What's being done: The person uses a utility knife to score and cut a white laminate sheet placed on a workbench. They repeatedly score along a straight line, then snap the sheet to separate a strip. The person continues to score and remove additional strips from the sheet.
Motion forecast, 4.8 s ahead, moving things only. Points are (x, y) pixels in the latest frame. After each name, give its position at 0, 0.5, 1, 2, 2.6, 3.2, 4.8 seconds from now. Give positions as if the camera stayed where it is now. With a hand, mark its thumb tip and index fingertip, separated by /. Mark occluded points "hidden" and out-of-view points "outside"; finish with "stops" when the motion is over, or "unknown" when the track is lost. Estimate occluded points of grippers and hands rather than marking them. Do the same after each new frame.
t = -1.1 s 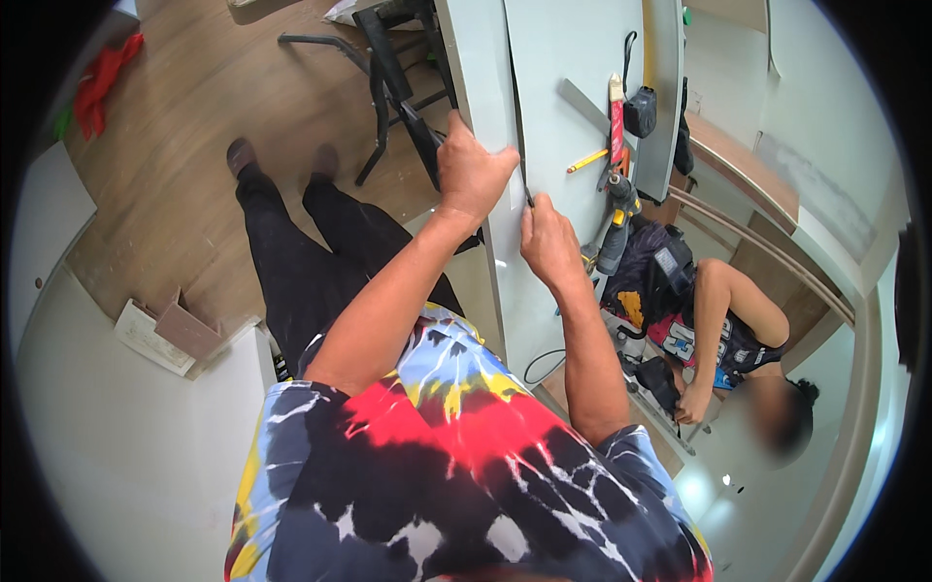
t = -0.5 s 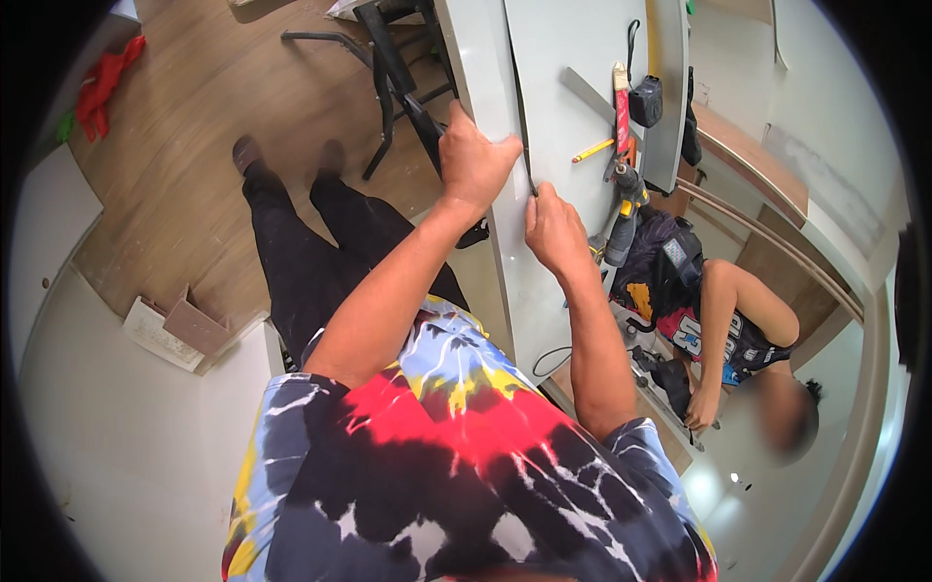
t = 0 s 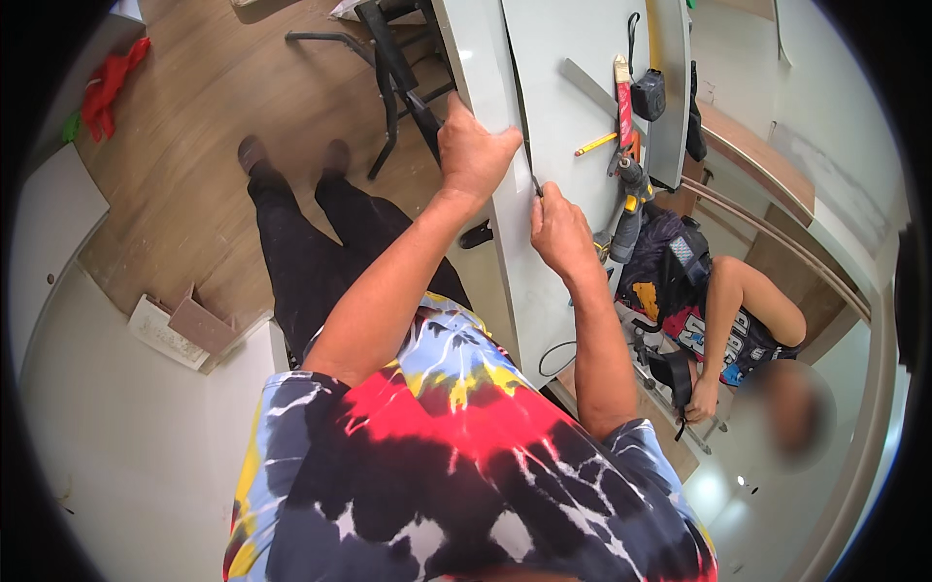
yellow and black utility knife: (539, 191) (559, 211) (533, 255) (464, 237) (504, 226) (484, 200) (507, 188)
left hand: (511, 128)/(479, 107) (512, 126)/(480, 102) (452, 134)/(400, 93) (480, 158)/(501, 138) (445, 206)/(464, 193) (481, 225)/(420, 184) (522, 199)/(470, 171)
right hand: (536, 202)/(547, 205) (551, 213)/(561, 217) (532, 260)/(523, 254) (461, 238)/(452, 243) (497, 228)/(505, 216) (512, 209)/(505, 202) (541, 195)/(534, 188)

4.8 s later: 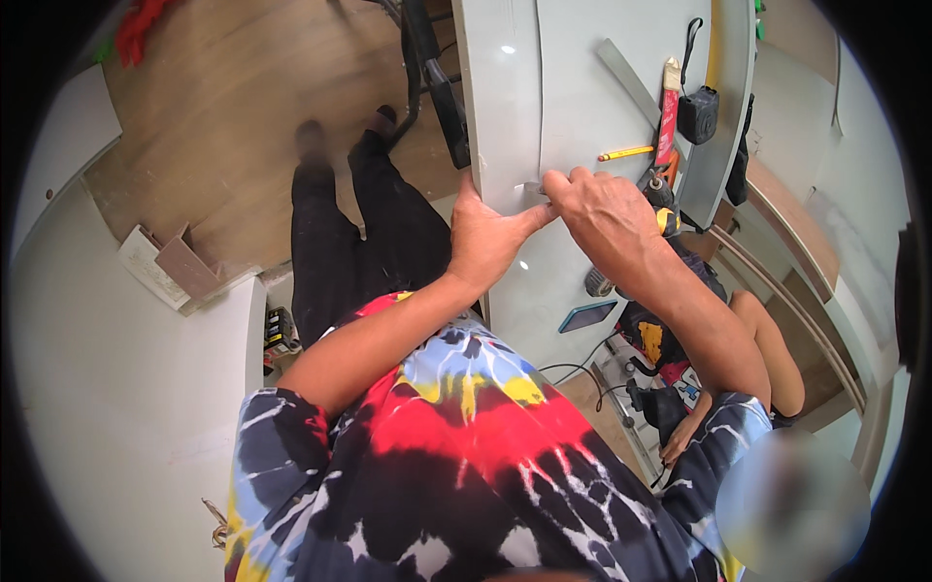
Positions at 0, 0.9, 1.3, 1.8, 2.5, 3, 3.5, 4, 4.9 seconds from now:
yellow and black utility knife: (545, 191) (556, 191) (556, 186) (555, 185) (553, 187) (645, 182) (559, 241) (557, 199) (551, 117)
left hand: (559, 205)/(509, 166) (567, 204)/(509, 169) (570, 199)/(511, 166) (570, 196)/(511, 167) (565, 198)/(512, 174) (526, 145)/(467, 116) (522, 139)/(478, 94) (492, 98)/(470, 47) (476, 20)/outside
right hand: (577, 206)/(573, 197) (581, 199)/(579, 194) (583, 195)/(583, 191) (578, 191)/(584, 191) (580, 195)/(582, 192) (643, 188)/(648, 183) (560, 205)/(551, 217) (551, 195)/(550, 193) (543, 115)/(542, 103)

